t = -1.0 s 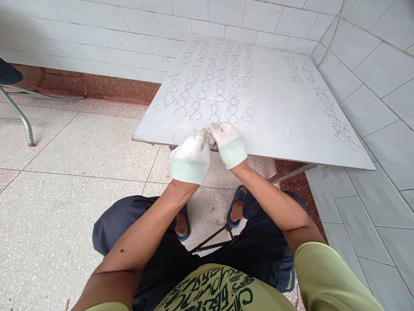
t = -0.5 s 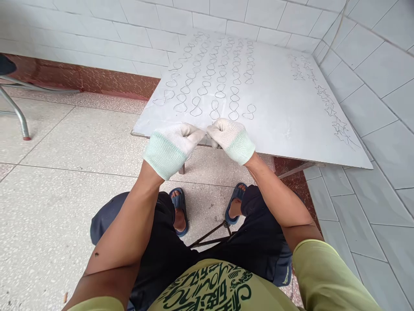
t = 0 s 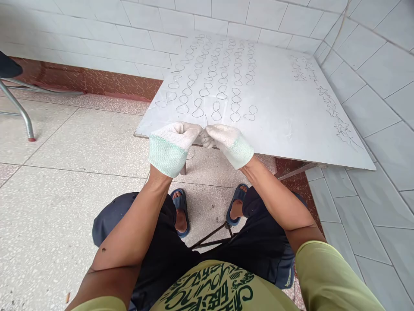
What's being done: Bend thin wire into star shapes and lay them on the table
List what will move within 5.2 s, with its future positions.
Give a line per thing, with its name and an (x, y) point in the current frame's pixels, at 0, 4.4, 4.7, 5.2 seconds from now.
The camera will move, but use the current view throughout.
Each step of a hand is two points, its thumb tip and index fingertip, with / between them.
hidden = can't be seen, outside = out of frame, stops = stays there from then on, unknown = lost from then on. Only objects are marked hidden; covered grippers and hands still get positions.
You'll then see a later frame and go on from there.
thin dark wire piece: (205, 125) (203, 137) (205, 135) (206, 139)
right hand: (194, 122)/(201, 137) (210, 136)/(205, 137) (212, 135)/(206, 139) (211, 142)/(208, 146)

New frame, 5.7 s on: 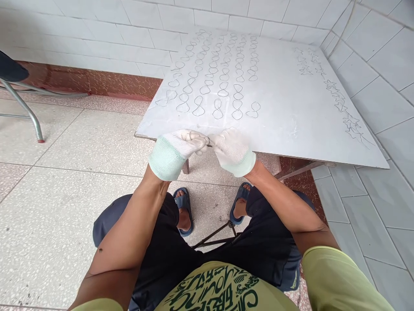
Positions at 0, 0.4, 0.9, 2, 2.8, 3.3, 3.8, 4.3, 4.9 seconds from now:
thin dark wire piece: (210, 139) (208, 139) (203, 137) (201, 145) (208, 141) (202, 141) (204, 142) (199, 142) (204, 137)
left hand: (208, 142)/(202, 149) (206, 144)/(195, 150) (199, 142)/(197, 147) (204, 154)/(204, 160) (208, 145)/(200, 151) (203, 135)/(196, 148) (203, 135)/(200, 143) (200, 131)/(197, 142) (202, 136)/(197, 143)
right hand: (211, 144)/(208, 147) (214, 143)/(209, 146) (202, 136)/(205, 149) (201, 141)/(211, 150) (206, 129)/(211, 144) (199, 147)/(202, 156) (202, 148)/(205, 156) (195, 145)/(203, 154) (205, 139)/(205, 153)

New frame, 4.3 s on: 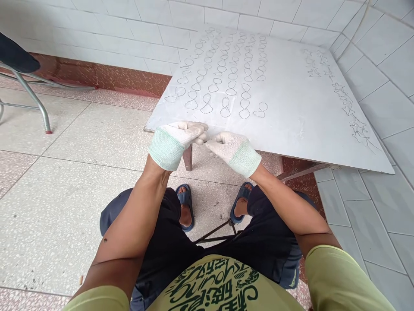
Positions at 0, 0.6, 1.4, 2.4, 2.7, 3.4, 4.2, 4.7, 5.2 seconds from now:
thin dark wire piece: (206, 138) (211, 134) (210, 151) (217, 127) (212, 130) stops
left hand: (208, 127)/(204, 138) (209, 132)/(205, 139) (210, 156)/(206, 157) (212, 140)/(208, 139) (210, 136)/(206, 139) (208, 126)/(206, 133) (210, 131)/(209, 134) (210, 128)/(205, 141) (211, 126)/(212, 131)
right hand: (202, 141)/(209, 150) (212, 136)/(211, 149) (211, 159)/(213, 167) (222, 132)/(224, 135) (215, 134)/(218, 140) (211, 135)/(210, 140) (210, 139)/(209, 146) (214, 138)/(214, 143) (215, 133)/(217, 148)

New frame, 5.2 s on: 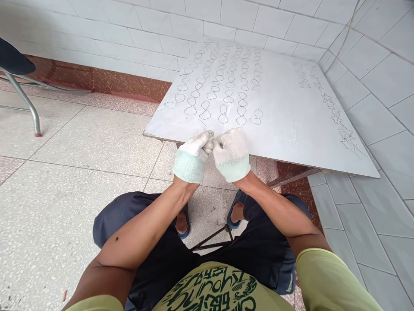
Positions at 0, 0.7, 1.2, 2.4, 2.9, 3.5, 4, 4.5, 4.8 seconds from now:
thin dark wire piece: (212, 135) (208, 133) (208, 134) (219, 141) (218, 143) (221, 144) (217, 143) (219, 135) (220, 140)
left hand: (211, 132)/(211, 137) (207, 126)/(205, 133) (208, 129)/(208, 134) (217, 147)/(207, 152) (220, 153)/(210, 155) (212, 152)/(211, 156) (216, 147)/(213, 150) (216, 138)/(212, 143) (214, 136)/(211, 141)
right hand: (214, 138)/(216, 153) (211, 139)/(212, 152) (216, 140)/(211, 150) (221, 141)/(218, 133) (217, 136)/(224, 145) (222, 132)/(224, 138) (217, 140)/(215, 145) (222, 126)/(222, 140) (220, 137)/(227, 147)

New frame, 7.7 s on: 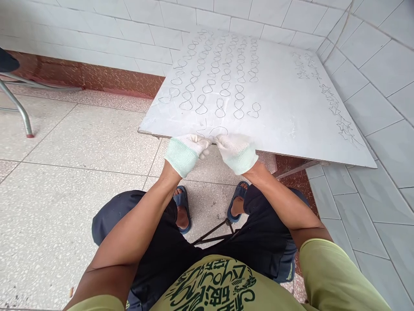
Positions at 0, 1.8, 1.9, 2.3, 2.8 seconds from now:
thin dark wire piece: (217, 130) (211, 139) (211, 138) (210, 137) (219, 135)
left hand: (214, 141)/(207, 147) (211, 147)/(201, 150) (210, 147)/(202, 149) (211, 150)/(200, 154) (204, 145)/(200, 151)
right hand: (215, 138)/(217, 147) (215, 132)/(212, 140) (217, 130)/(210, 135) (214, 135)/(212, 141) (233, 119)/(230, 133)

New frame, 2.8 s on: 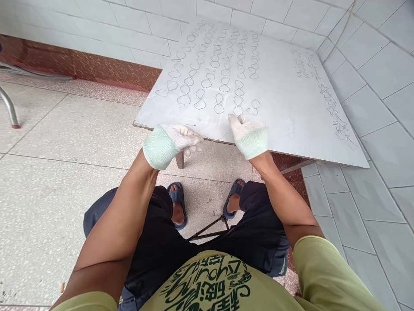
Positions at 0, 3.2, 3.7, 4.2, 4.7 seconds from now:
thin dark wire piece: (217, 131) (210, 138) (208, 137) (206, 138) (205, 138)
right hand: (231, 115)/(229, 130) (214, 139)/(220, 147) (211, 135)/(219, 144) (208, 138)/(214, 147) (208, 135)/(215, 145)

